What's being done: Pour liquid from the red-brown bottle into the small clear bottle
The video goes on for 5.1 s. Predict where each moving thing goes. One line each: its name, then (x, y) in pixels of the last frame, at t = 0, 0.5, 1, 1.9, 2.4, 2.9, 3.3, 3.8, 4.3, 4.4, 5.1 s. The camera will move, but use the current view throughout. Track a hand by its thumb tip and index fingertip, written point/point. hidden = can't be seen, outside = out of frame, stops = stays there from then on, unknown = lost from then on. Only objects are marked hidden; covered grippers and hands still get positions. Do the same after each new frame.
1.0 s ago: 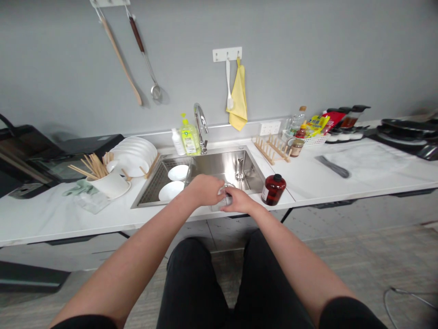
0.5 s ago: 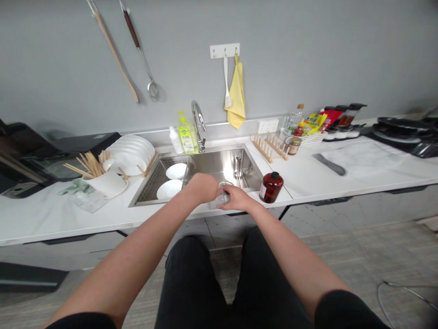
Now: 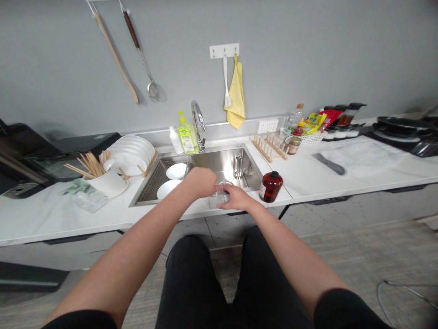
white pump top with tube: (216, 186) (214, 179) (211, 180) (210, 179) (189, 188) (118, 211) (114, 205) hidden hidden hidden hidden
left hand: (222, 187)/(210, 185) (218, 183)/(213, 182) (214, 184)/(210, 183) (215, 182)/(208, 182) (190, 185)/(189, 187) (118, 205)/(117, 210) (120, 203)/(118, 211) (120, 205)/(114, 210) (121, 204)/(106, 201) (160, 198)/(151, 191) (217, 206)/(212, 185)

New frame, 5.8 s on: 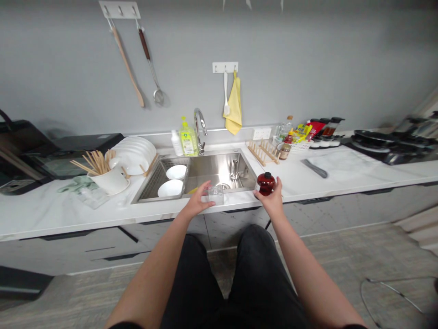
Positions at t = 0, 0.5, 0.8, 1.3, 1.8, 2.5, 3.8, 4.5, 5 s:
red-brown bottle: (266, 185) (247, 197) (221, 214) (223, 227) (227, 228) (227, 229) (228, 228) (229, 221) (231, 217)
black bottle cap: (268, 175) (249, 183) (220, 202) (220, 218) (219, 218) (219, 217) (219, 216) (140, 207) (103, 212)
left hand: (216, 203)/(211, 182) (221, 217)/(214, 192) (230, 236)/(224, 208) (220, 219)/(226, 210) (226, 219)/(221, 211) (227, 216)/(217, 214) (224, 218)/(221, 216) (146, 209)/(137, 207) (110, 210)/(103, 214)
right hand: (255, 189)/(275, 177) (237, 210)/(243, 190) (212, 234)/(217, 202) (216, 249)/(215, 215) (220, 244)/(219, 216) (220, 243)/(219, 217) (221, 242)/(221, 217) (224, 236)/(225, 212) (225, 229)/(227, 208)

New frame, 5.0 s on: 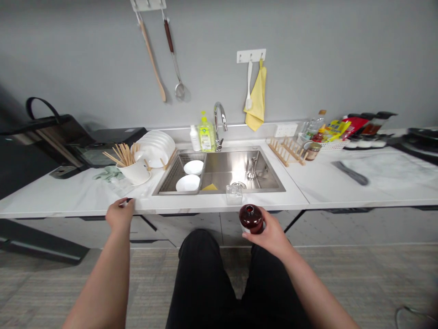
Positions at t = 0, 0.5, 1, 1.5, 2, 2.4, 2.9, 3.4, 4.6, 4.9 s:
red-brown bottle: (251, 220) (251, 220) (234, 222) (209, 223) (200, 210) (214, 177) (222, 163) (222, 165) (225, 168) (225, 168)
small clear bottle: (234, 195) (234, 195) (234, 195) (234, 195) (235, 193) (243, 177) (239, 168) stops
left hand: (134, 200)/(129, 203) (132, 205)/(127, 201) (236, 243)/(230, 213) (218, 236)/(206, 212) (209, 220)/(198, 201) (221, 185)/(213, 173) (225, 170)/(220, 157) (223, 172)/(221, 159) (221, 173)/(224, 162) (220, 173)/(225, 161)
right hand: (244, 232)/(247, 210) (243, 233)/(247, 211) (225, 240)/(231, 209) (240, 214)/(245, 193) (232, 202)/(236, 184) (239, 182)/(243, 169) (236, 173)/(240, 164) stops

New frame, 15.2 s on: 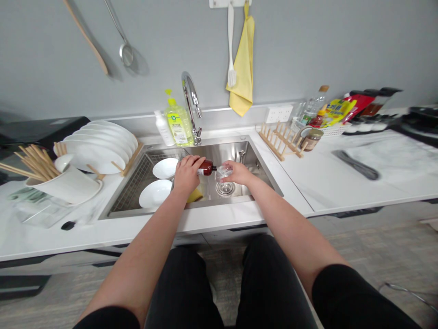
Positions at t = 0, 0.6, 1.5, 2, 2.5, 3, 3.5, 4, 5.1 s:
red-brown bottle: (205, 167) (205, 168) (205, 167) (199, 163) (198, 164) (186, 194) (194, 210) (195, 213) (195, 213)
small clear bottle: (223, 172) (223, 172) (223, 171) (223, 167) (234, 174) (244, 209) (243, 211) (241, 208) (244, 212)
left hand: (195, 172)/(205, 158) (195, 172)/(205, 158) (195, 173)/(203, 158) (203, 174)/(196, 155) (204, 174)/(194, 156) (197, 205)/(186, 181) (204, 226)/(193, 197) (157, 221)/(153, 203) (85, 224)/(75, 219)
right hand: (220, 182)/(221, 167) (220, 182)/(221, 167) (219, 181)/(221, 165) (221, 175)/(223, 161) (231, 188)/(236, 167) (242, 224)/(244, 198) (242, 226)/(242, 198) (240, 222)/(239, 192) (241, 229)/(242, 195)

